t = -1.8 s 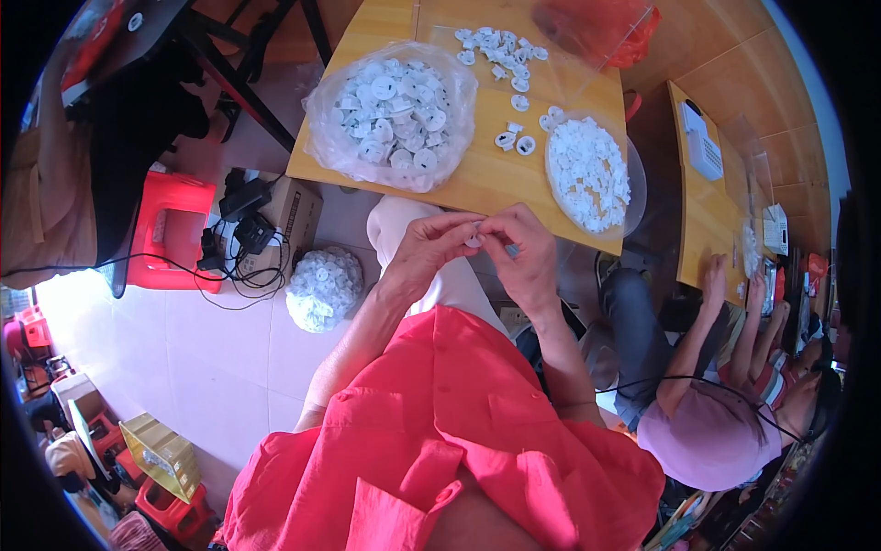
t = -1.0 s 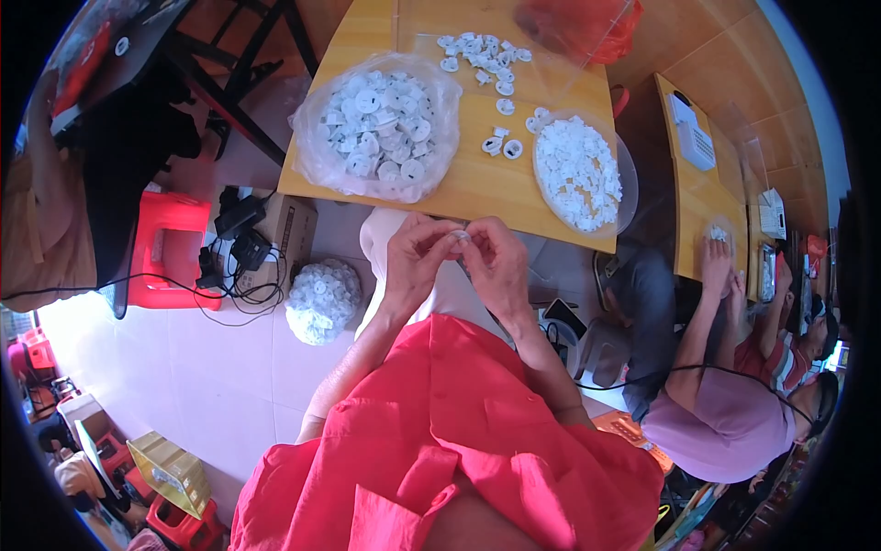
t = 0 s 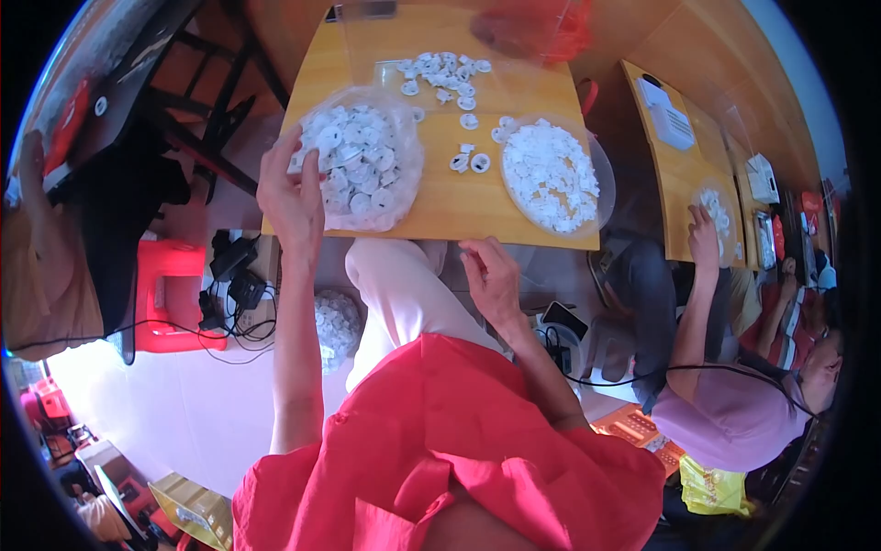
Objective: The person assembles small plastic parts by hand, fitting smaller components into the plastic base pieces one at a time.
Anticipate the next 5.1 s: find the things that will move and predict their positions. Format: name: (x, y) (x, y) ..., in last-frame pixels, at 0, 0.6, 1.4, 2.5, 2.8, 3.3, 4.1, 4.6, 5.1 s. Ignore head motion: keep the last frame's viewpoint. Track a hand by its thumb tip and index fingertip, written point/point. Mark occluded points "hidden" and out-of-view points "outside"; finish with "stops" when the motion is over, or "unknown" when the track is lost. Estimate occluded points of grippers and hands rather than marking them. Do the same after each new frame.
clear plastic bowl: (714, 220) (714, 220) (714, 220) (597, 124) (612, 160) (609, 144) (626, 131) (565, 86) (560, 85)
bunch of white plastic parts: (714, 215) (714, 215) (714, 215) (587, 111) (593, 151) hidden hidden hidden hidden
left hand: (314, 156)/(306, 134) (423, 266)/(428, 250) unknown
right hand: (470, 252)/(469, 244) (534, 185)/(532, 175) (549, 192)/(546, 177) (650, 143)/(645, 143) (663, 159)/(666, 142) (662, 167)/(665, 125) (666, 157)/(668, 159) (595, 107)/(589, 114) (597, 133)/(598, 139)

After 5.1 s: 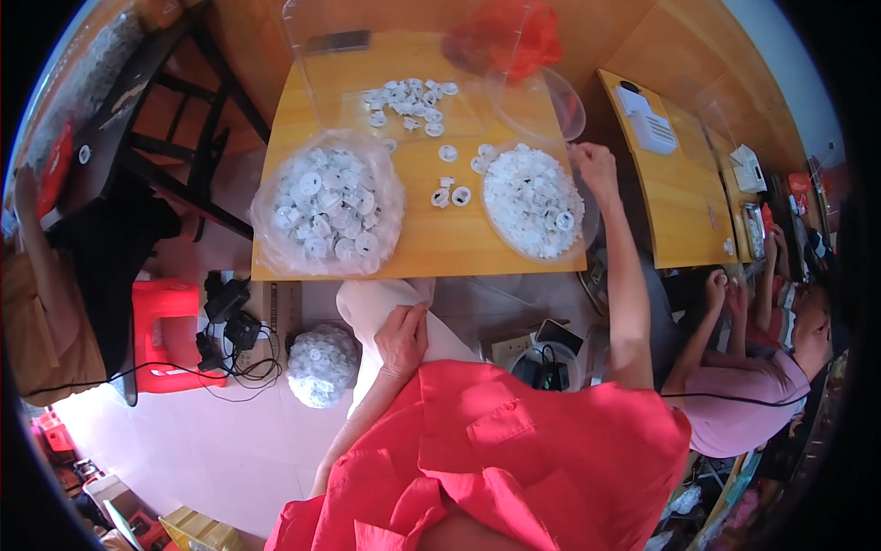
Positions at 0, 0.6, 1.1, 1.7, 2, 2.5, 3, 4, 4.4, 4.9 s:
white round plastic base: hidden (562, 205) (441, 314) (443, 317) (437, 312) (436, 310) (436, 307) stops
small white plastic insert: hidden hidden hidden hidden hidden (513, 199) (498, 219) (440, 299) (435, 304) (434, 304)
left hand: (421, 314)/(423, 304) (416, 317)/(419, 309) (420, 305)/(437, 290) (426, 306)/(445, 297) (417, 302)/(438, 293) (417, 300)/(438, 291) (416, 297)/(437, 288) (413, 302)/(426, 284) stops
right hand: (575, 149)/(578, 154) (559, 213)/(562, 199) (453, 305)/(447, 291) (501, 253)/(500, 242) (500, 207)/(497, 197) (517, 203)/(513, 196) (504, 220)/(496, 210) (444, 306)/(438, 292) stops

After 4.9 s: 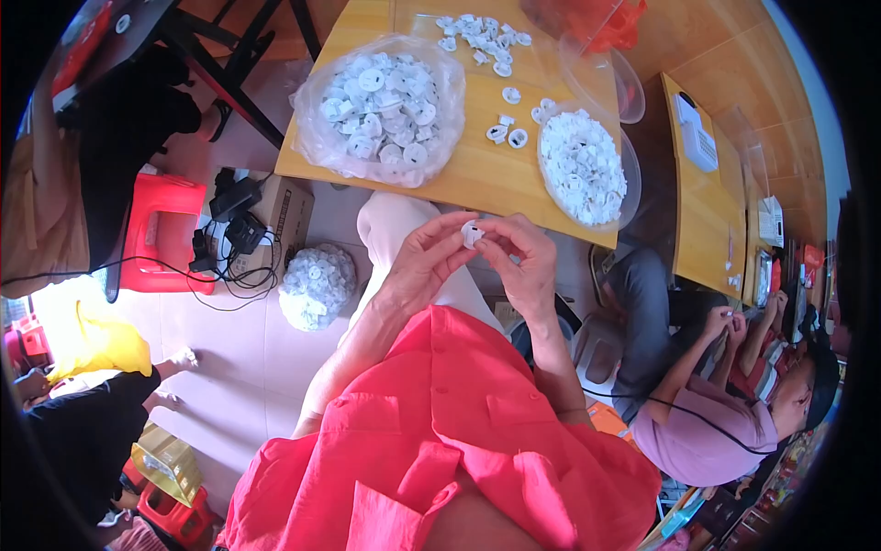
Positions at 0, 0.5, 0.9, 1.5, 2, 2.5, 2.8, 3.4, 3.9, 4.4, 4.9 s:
white round plastic base: (518, 138) (518, 138) (518, 138) (518, 138) (518, 138) (518, 138) (518, 138) (518, 138) (509, 140) (480, 240) (474, 244)
left hand: (457, 233)/(470, 213) (456, 233)/(468, 213) (464, 232)/(468, 222) (464, 237)/(466, 224) (458, 242)/(460, 232) (449, 224)/(454, 216) (365, 90)/(360, 65) (450, 220)/(454, 206) (456, 227)/(464, 217) (464, 223)/(486, 219) (457, 231)/(478, 224)
right hand: (481, 243)/(480, 225) (480, 242)/(479, 224) (475, 241)/(480, 224) (472, 242)/(475, 235) (465, 245)/(468, 242) (474, 233)/(474, 228) (535, 170)/(534, 162) (529, 147)/(526, 140) (513, 154)/(517, 133) (516, 232)/(519, 212) (558, 170)/(554, 157)

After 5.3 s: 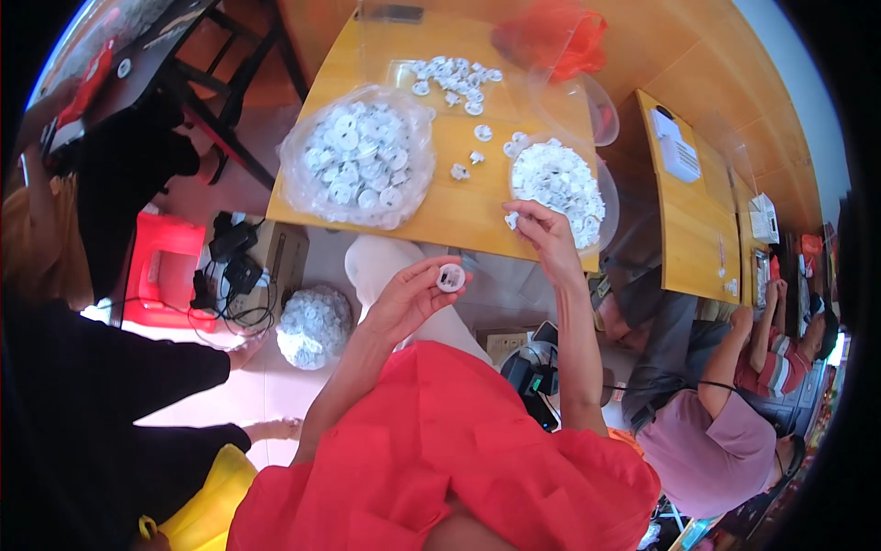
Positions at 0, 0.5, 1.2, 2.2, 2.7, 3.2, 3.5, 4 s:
white round plastic base: (450, 277) (437, 268) (438, 276) (444, 272) (431, 244) hidden hidden hidden
small white plastic insert: (512, 219) (470, 269) (450, 276) hidden hidden hidden hidden hidden
white round plastic base: (460, 172) (460, 172) (460, 172) (460, 172) (460, 172) (460, 172) (454, 189) (454, 258)
left hand: (434, 265)/(456, 257) (424, 260)/(443, 249) (433, 268)/(448, 257) (443, 274)/(448, 265) (412, 239)/(415, 228) (406, 233)/(406, 214) (421, 254)/(426, 242) (434, 253)/(450, 242)
right hand: (516, 221)/(507, 207) (478, 273)/(483, 259) (460, 279)/(458, 268) (452, 276)/(456, 272) (455, 271)/(460, 260) (471, 190)/(473, 182) (467, 200)/(466, 192) (469, 280)/(464, 268)

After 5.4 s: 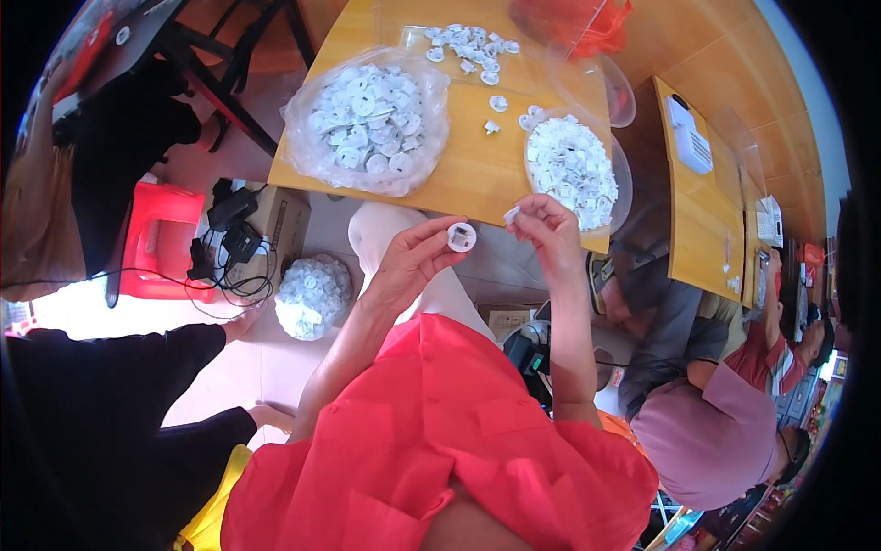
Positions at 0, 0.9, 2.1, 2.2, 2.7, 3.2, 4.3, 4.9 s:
small white plastic insert: (512, 215) (485, 230) (467, 237) (466, 237) hidden hidden hidden hidden
left hand: (443, 233)/(460, 219) (448, 236)/(463, 222) (450, 240)/(458, 222) (450, 240)/(459, 222) (451, 240)/(447, 231) (454, 244)/(455, 235) (364, 125)/(365, 99) (436, 259)/(440, 234)
right hand: (520, 216)/(518, 205) (490, 235)/(485, 222) (470, 246)/(470, 229) (470, 247)/(470, 229) (460, 248)/(458, 229) (461, 249)/(466, 241) (475, 239)/(474, 231) (477, 135)/(481, 129)

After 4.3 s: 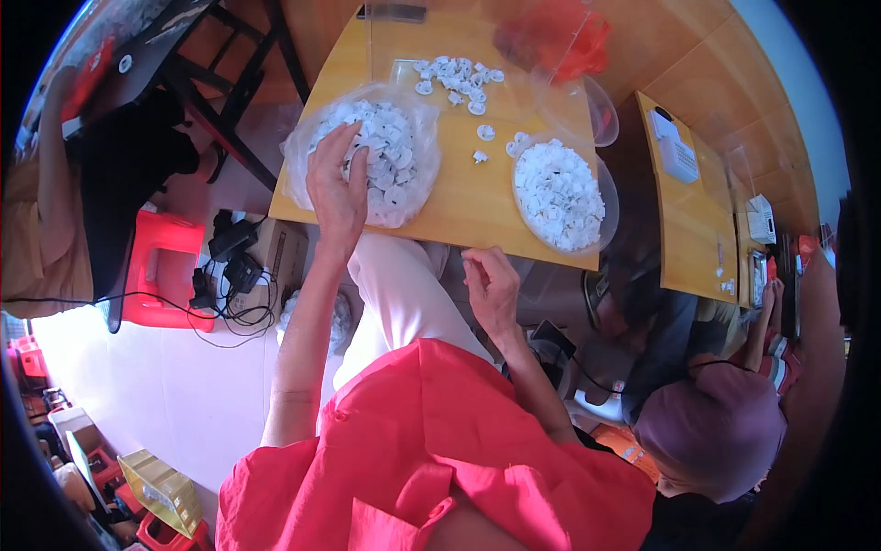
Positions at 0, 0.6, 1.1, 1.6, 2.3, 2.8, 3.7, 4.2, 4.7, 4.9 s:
white round plastic base: (479, 157) (483, 151) (409, 250) (412, 260) (428, 269) stops
left hand: (364, 157)/(365, 133) (434, 284)/(438, 260) (394, 251)/(419, 246) (397, 260)/(414, 244) (409, 265)/(428, 251) (417, 267)/(440, 256) stops
right hand: (471, 264)/(470, 255) (471, 163)/(474, 157) (423, 260)/(420, 249) (504, 228)/(508, 212) (548, 203)/(550, 188) (562, 193)/(561, 183) (545, 180)/(546, 169) (515, 177)/(515, 164) (529, 171)/(528, 162) (528, 177)/(525, 166)

